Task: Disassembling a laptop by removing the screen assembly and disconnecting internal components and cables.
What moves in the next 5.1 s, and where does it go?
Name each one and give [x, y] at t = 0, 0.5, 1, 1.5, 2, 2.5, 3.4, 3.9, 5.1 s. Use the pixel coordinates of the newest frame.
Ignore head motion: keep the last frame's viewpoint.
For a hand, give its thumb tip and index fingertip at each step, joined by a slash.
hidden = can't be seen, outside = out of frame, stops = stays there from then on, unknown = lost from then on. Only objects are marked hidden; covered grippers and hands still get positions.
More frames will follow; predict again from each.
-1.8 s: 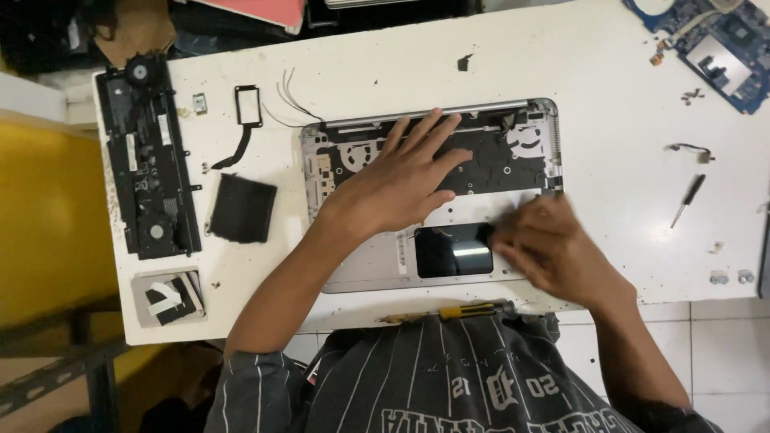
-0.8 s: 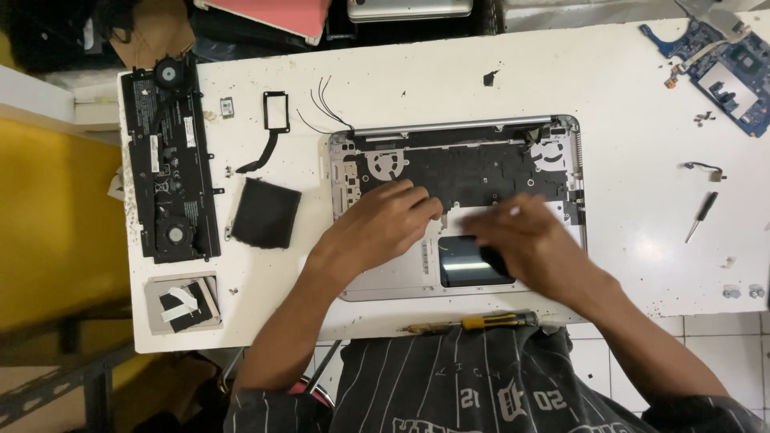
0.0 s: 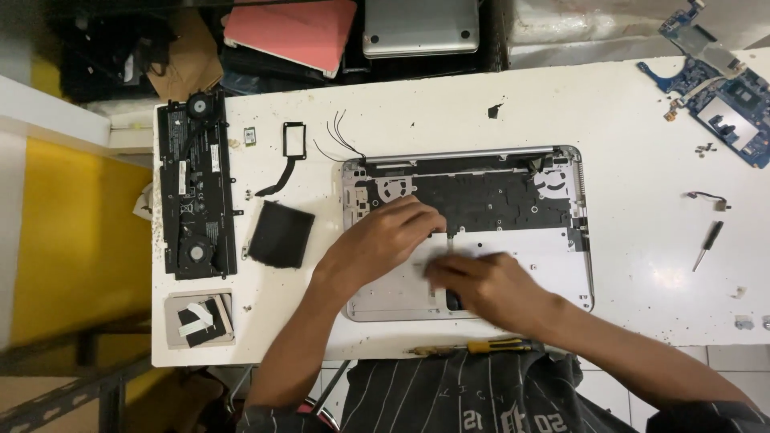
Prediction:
small black brush: hidden hidden hidden hidden hidden hidden hidden [380, 314] [400, 198]
left hand: [436, 229]/[443, 225] [417, 216]/[436, 219] [417, 214]/[428, 215] [392, 196]/[399, 190] [365, 195]/[374, 193] [374, 199]/[380, 192] [372, 205]/[385, 198] [367, 203]/[377, 194] [341, 183]/[351, 171]
right hand: [443, 276]/[428, 280] [424, 315]/[407, 328] [412, 287]/[394, 291] [423, 260]/[404, 260] [384, 353]/[362, 363] [358, 280]/[345, 280] [373, 276]/[358, 279] [379, 309]/[371, 313] [371, 206]/[366, 198]

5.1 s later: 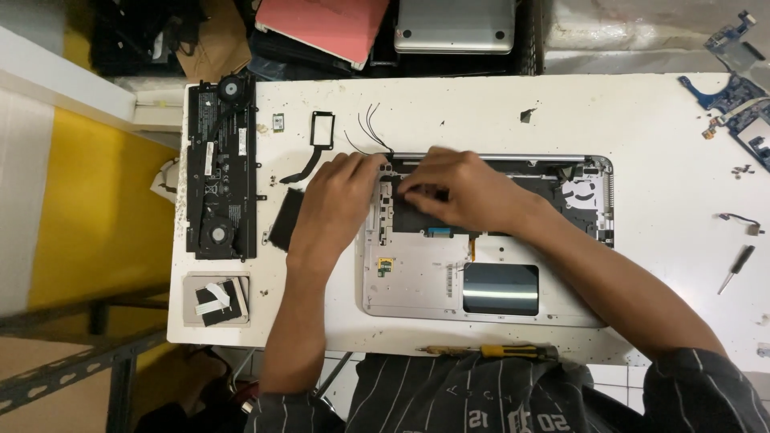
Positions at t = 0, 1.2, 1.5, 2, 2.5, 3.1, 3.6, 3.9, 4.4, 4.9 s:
silver laptop chassis: [488, 237] [491, 234] [490, 235] [493, 234] [493, 231] [492, 234] [505, 231] [498, 233] [501, 257] [504, 254]
small black brush: [433, 194] [468, 199] [462, 212] [474, 139] [462, 202] [474, 239] [510, 238] [532, 237] [563, 192] [548, 226]
left hand: [371, 174]/[383, 163] [407, 195]/[419, 185] [412, 193]/[417, 187] [432, 217]/[426, 208] [427, 254]/[414, 264] [438, 246]/[427, 249] [496, 196]/[497, 150] [507, 168]/[502, 151] [504, 184]/[504, 174] [470, 177]/[483, 155]
right hand: [403, 199]/[398, 191] [452, 209]/[445, 206] [440, 226]/[438, 221] [471, 144]/[473, 134] [447, 215]/[440, 208] [474, 252]/[464, 253] [517, 191]/[520, 185] [527, 244]/[524, 241] [548, 198]/[549, 187] [540, 243]/[533, 239]

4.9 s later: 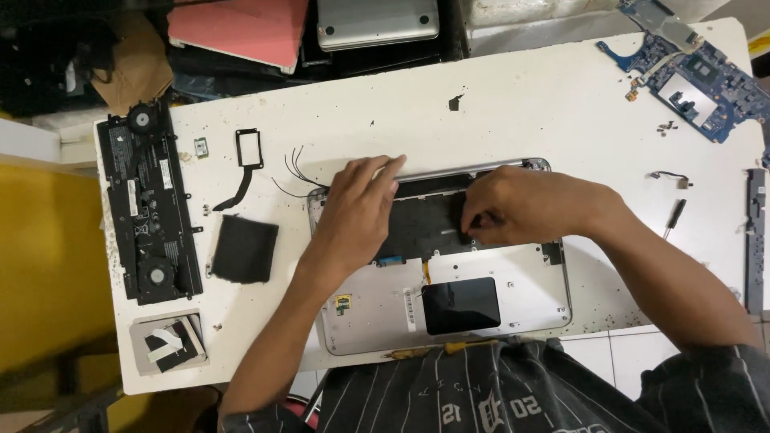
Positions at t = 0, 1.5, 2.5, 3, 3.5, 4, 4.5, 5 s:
small black brush: [478, 221] hidden hidden [327, 262] [387, 173] [515, 192] [532, 208] [548, 224]
left hand: [391, 185]/[404, 159] [319, 193]/[335, 175] [313, 183]/[329, 170] [299, 175]/[320, 163] [324, 173]/[338, 160] [446, 233]/[456, 214] [458, 231]/[483, 217] [475, 203]/[517, 190]
right hand: [472, 239]/[466, 236] [343, 192]/[353, 183] [314, 214]/[315, 208] [316, 277]/[309, 272] [381, 181]/[372, 174] [518, 205]/[509, 204] [526, 293]/[509, 289] [528, 229]/[517, 219]

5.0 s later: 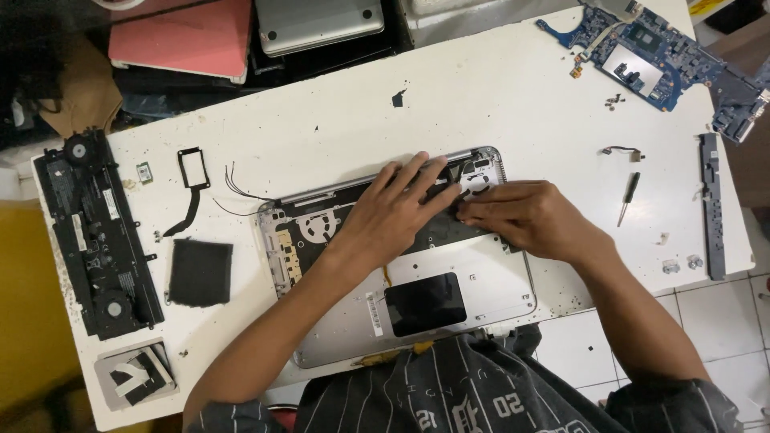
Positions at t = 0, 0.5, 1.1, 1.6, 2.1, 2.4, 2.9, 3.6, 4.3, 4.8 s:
small black brush: [485, 215] [500, 231] hidden hidden [523, 279] [526, 271] [570, 221] [546, 204] stops
yellow-handled screwdriver: [421, 346] [421, 346] [421, 346] [421, 346] [421, 346] [421, 346] [443, 343] [450, 288] [437, 283] [473, 267]
left hand: [417, 200]/[456, 183] [442, 197]/[465, 188] [448, 247]/[478, 239] [447, 256]/[481, 251] [454, 260]/[491, 257] [471, 308]/[486, 296] [464, 343]/[475, 337] [459, 305]/[469, 287] [470, 293]/[486, 301] [439, 269]/[446, 252]
right hand: [466, 222]/[453, 214] [507, 245]/[492, 242] [513, 348]/[498, 350] [540, 368]/[520, 364] [540, 298]/[527, 300] [542, 290]/[534, 292] [558, 223]/[561, 209] [531, 218]/[555, 182] [480, 311]/[454, 264] [517, 281]/[499, 267]

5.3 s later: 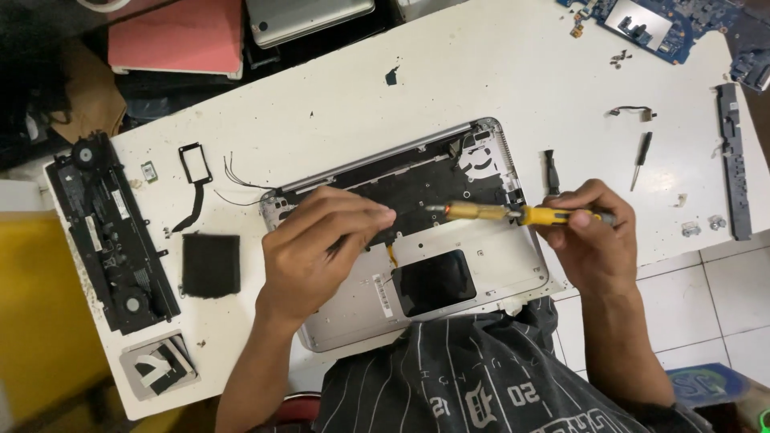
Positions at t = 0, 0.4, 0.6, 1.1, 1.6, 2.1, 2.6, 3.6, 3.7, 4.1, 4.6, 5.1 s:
yellow-handled screwdriver: [527, 214] [636, 159] [643, 104] [576, 82] [566, 127] [464, 221] [483, 248] [634, 268] [648, 269] [742, 289] [753, 284] [743, 275]
left hand: [384, 217]/[386, 216] [413, 232]/[408, 173] [453, 269]/[469, 224] [472, 204]/[474, 142] [480, 208]/[478, 154] [456, 207]/[459, 192] [466, 235]/[481, 214] [662, 224]/[658, 225] [678, 227]/[673, 227] [743, 205]/[757, 188] [736, 217]/[758, 200] [704, 217]/[742, 217]
right hand: [572, 217]/[561, 211] [702, 122]/[661, 132] [663, 80]/[638, 93] [602, 108]/[622, 114] [608, 148]/[610, 136] [484, 245]/[486, 221] [478, 260]/[462, 245] [613, 271]/[598, 267] [624, 270]/[610, 263] [722, 251]/[729, 250] [739, 245]/[757, 240] [728, 240]/[751, 231]

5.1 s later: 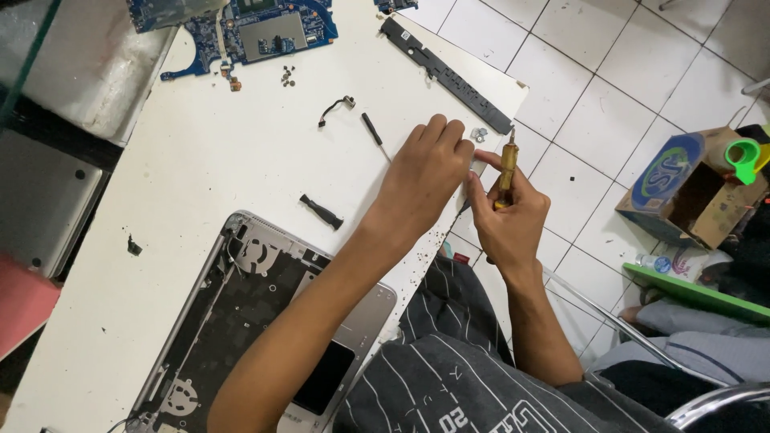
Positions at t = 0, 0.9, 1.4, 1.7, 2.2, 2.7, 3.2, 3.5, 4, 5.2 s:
small black brush: [321, 212] [321, 212] [321, 212] [321, 212] [321, 212] [321, 212] [321, 212] [321, 212] [317, 211] [191, 358]
yellow-handled screwdriver: [503, 196] [502, 189] [504, 181] [511, 174] [370, 259] [362, 226] [351, 193] [337, 196] [343, 211] [343, 211]
small silver metal bracket: [464, 160] [461, 167] [371, 254] [316, 351] [251, 378] [235, 380] [250, 374] [244, 370] [239, 371] [189, 379]
left hand: [442, 169]/[460, 154] [425, 175]/[444, 163] [335, 281]/[347, 276] [259, 394]/[233, 413] outside [182, 429]/outside [205, 423]/[199, 429] [184, 419]/[180, 415] [178, 423]/[174, 419] outside
right hand: [468, 179]/[477, 158] [454, 179]/[467, 167] [453, 170]/[459, 166] [464, 158]/[461, 159] [293, 315]/[300, 313] [309, 264]/[322, 260] [309, 222]/[324, 218] [301, 219]/[304, 199] [287, 239]/[295, 225] outside/[109, 418]

